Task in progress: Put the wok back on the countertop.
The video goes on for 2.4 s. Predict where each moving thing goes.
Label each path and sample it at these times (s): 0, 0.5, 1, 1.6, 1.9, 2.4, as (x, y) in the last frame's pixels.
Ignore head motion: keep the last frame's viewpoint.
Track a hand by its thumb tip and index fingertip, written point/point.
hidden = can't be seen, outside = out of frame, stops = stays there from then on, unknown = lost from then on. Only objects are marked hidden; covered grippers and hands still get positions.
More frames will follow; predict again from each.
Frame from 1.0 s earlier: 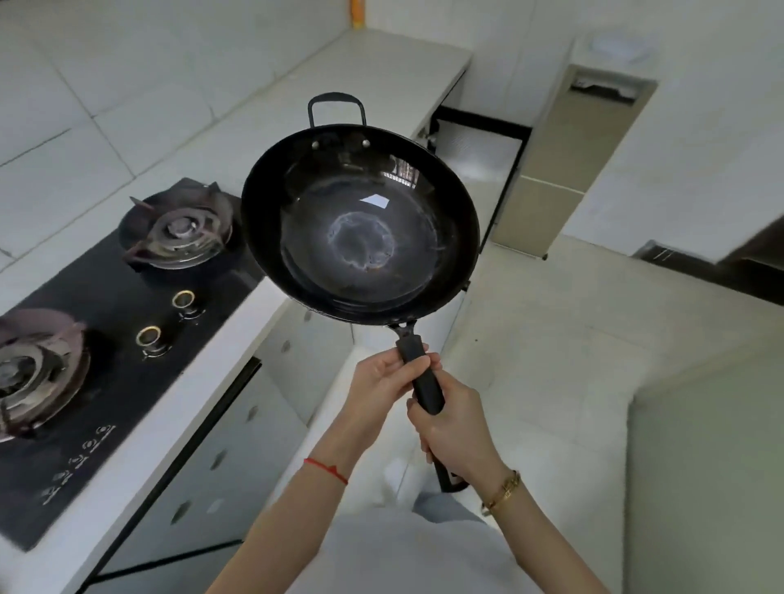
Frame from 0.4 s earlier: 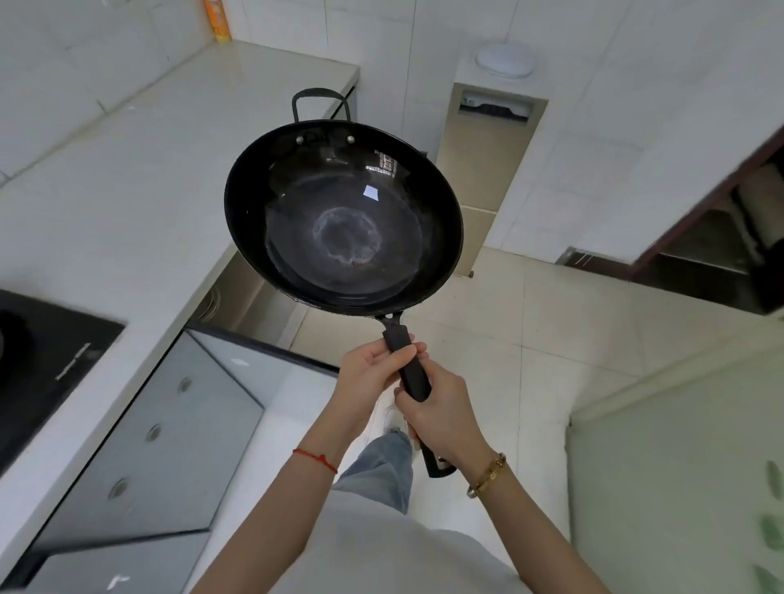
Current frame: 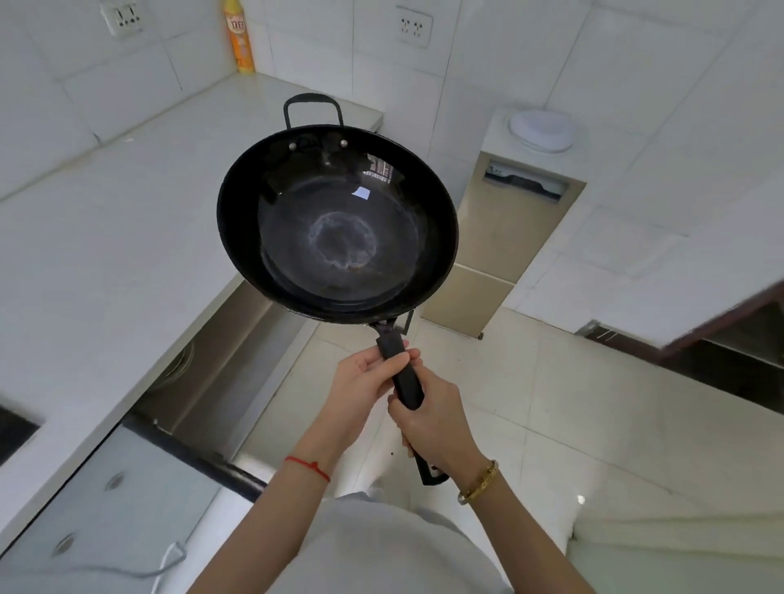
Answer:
black wok: (339, 231) (286, 157) (177, 138) outside outside outside
left hand: (403, 359)/(409, 345) (367, 240)/(370, 238) (276, 199)/(275, 199) (117, 231)/(123, 230) (78, 247)/(88, 246) (87, 256)/(95, 254)
right hand: (393, 395)/(392, 383) (368, 270)/(361, 256) (286, 222)/(285, 221) (123, 250)/(114, 244) (81, 269)/(75, 261) (91, 277)/(84, 266)

